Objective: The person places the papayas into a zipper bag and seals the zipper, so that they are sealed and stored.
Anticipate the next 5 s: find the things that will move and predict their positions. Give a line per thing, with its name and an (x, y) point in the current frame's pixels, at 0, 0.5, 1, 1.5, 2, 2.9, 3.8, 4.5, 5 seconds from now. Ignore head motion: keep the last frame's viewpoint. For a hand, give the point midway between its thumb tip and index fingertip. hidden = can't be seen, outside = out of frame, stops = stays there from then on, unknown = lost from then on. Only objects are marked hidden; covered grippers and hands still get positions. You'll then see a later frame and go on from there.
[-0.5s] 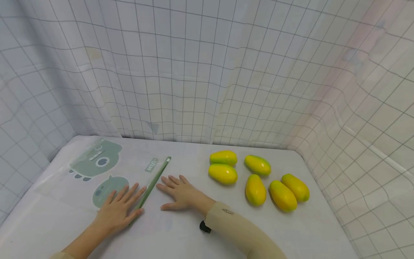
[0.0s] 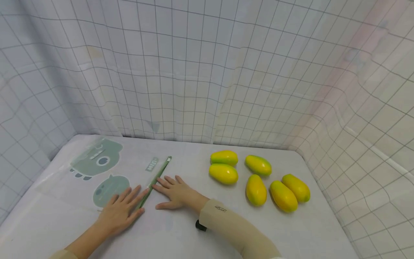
left hand: (141, 198) (140, 199) (137, 202) (136, 203) (130, 198) (128, 196) (127, 194) stops

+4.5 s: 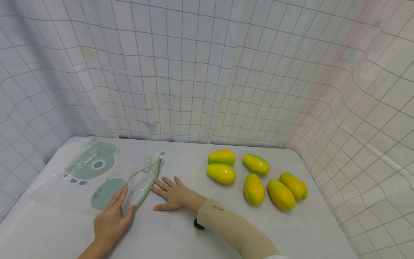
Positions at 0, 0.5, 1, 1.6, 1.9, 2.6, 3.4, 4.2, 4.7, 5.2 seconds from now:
yellow-green papaya: (221, 173) (221, 173) (221, 173) (221, 173) (221, 173) (221, 173) (221, 172) (219, 172) (207, 171) (194, 175)

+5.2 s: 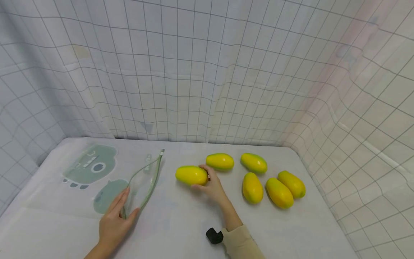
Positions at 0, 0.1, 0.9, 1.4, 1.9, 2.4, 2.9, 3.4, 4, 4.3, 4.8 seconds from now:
clear zipper bag with green dinosaur print: (105, 177) (107, 177) (117, 177) (119, 177) (118, 177) (117, 178) (113, 179) stops
yellow-green papaya: (192, 176) (189, 177) (171, 183) (160, 185) (155, 187) (153, 186) (146, 184) (141, 182) stops
left hand: (128, 197) (129, 198) (138, 200) stops
right hand: (189, 175) (186, 176) (168, 182) (157, 184) (154, 183) (156, 183) (149, 183) (147, 180) (144, 180) (155, 175) (197, 156)

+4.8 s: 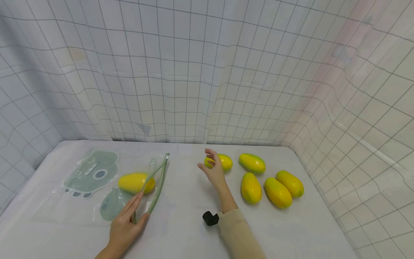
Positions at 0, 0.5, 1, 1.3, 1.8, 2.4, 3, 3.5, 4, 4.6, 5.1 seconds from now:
yellow-green papaya: (219, 163) (218, 162) (219, 162) (217, 163) (217, 163) (217, 163) (206, 164) (192, 172) (177, 179) (168, 181) (161, 183)
right hand: (195, 156) (217, 155) (218, 158) (218, 161) (217, 163) (217, 163) (206, 164) (194, 171) (180, 177) (171, 178) (163, 179)

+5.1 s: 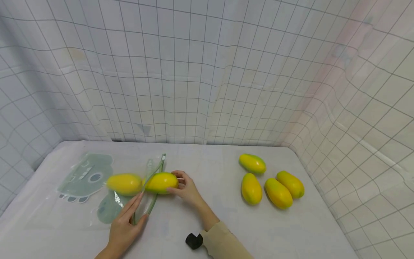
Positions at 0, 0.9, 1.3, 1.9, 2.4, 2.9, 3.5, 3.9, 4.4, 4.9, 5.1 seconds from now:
yellow-green papaya: (161, 183) (146, 188) (141, 189) (134, 190) stops
right hand: (163, 180) (150, 184) (146, 186) (143, 187) (140, 188) (161, 177) (208, 168) (231, 175) (243, 182) (245, 185) (245, 187)

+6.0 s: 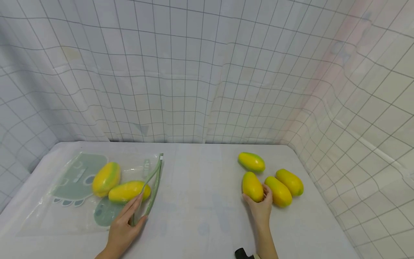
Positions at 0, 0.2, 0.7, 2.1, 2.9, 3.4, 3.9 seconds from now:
yellow-green papaya: (253, 187) (253, 187) (252, 186) (200, 180) (171, 191) (164, 191) (156, 193)
right hand: (247, 189) (247, 190) (248, 187) (198, 180) (170, 188) (163, 188) (155, 189)

